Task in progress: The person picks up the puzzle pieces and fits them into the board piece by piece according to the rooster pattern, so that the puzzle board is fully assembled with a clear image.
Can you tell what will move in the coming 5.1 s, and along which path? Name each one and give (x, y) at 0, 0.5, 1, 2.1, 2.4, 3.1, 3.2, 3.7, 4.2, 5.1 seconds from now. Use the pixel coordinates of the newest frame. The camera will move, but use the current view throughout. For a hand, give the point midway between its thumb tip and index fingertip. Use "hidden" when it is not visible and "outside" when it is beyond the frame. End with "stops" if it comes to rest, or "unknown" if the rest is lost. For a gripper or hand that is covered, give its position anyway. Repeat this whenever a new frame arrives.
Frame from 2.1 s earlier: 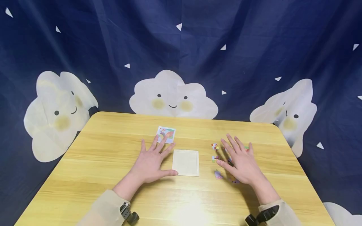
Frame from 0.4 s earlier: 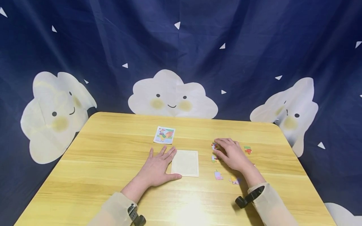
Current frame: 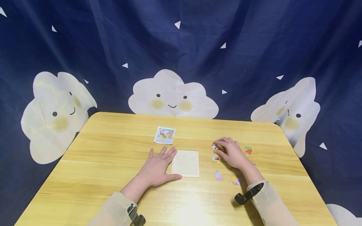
white, red and yellow rooster-head puzzle piece: (215, 147) (215, 147) (216, 147) (210, 148) (204, 151) (190, 154) (188, 154) (184, 156) (180, 156) (178, 156)
right hand: (213, 147) (213, 148) (213, 148) (210, 149) (204, 151) (189, 154) (188, 155) (182, 156) (178, 157) (177, 157)

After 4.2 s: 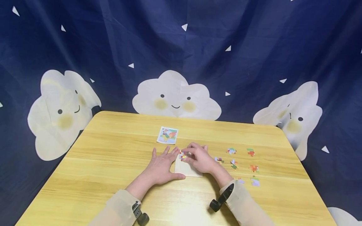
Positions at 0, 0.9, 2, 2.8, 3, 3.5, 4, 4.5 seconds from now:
right hand: (181, 157) (180, 157) (181, 155) (201, 154) (209, 153) (225, 152) (230, 151) (230, 152)

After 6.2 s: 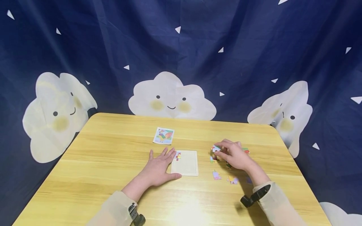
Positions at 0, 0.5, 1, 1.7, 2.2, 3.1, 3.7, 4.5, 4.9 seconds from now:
light blue and teal puzzle piece: (216, 149) (208, 150) (197, 151) (186, 154) stops
right hand: (214, 150) (205, 151) (194, 152) (184, 155) (181, 156) (182, 156) (182, 156) (187, 154) (204, 151)

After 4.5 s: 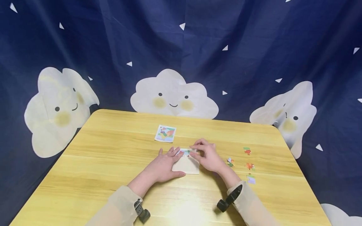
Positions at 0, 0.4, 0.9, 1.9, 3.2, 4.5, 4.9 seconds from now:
green and red puzzle piece: (247, 151) (247, 151) (248, 150) (249, 149) (247, 149) (230, 147) (225, 147)
right hand: (188, 152) (206, 149) (227, 148) (246, 150) (247, 149) (229, 147) (223, 147)

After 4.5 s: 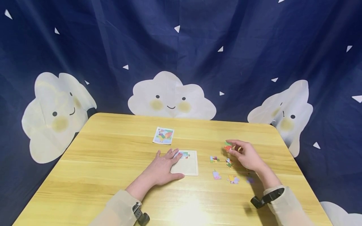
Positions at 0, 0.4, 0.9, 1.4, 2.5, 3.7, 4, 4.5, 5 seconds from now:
green and red puzzle piece: (228, 148) (223, 147) (214, 150) (204, 151) (191, 156) stops
right hand: (227, 147) (221, 147) (213, 149) (203, 151) (189, 156) stops

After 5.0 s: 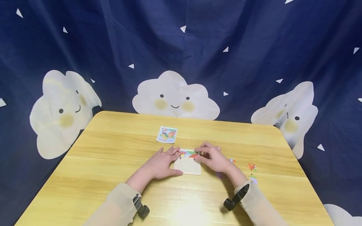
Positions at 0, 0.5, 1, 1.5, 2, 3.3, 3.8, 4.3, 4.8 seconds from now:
pale green puzzle piece with dark red patch: hidden hidden (217, 158) (217, 157) (216, 159) (200, 159) (188, 161) (181, 161) (180, 161)
right hand: (194, 155) (209, 154) (216, 158) (215, 159) (214, 161) (198, 160) (187, 161) (179, 162) (178, 161)

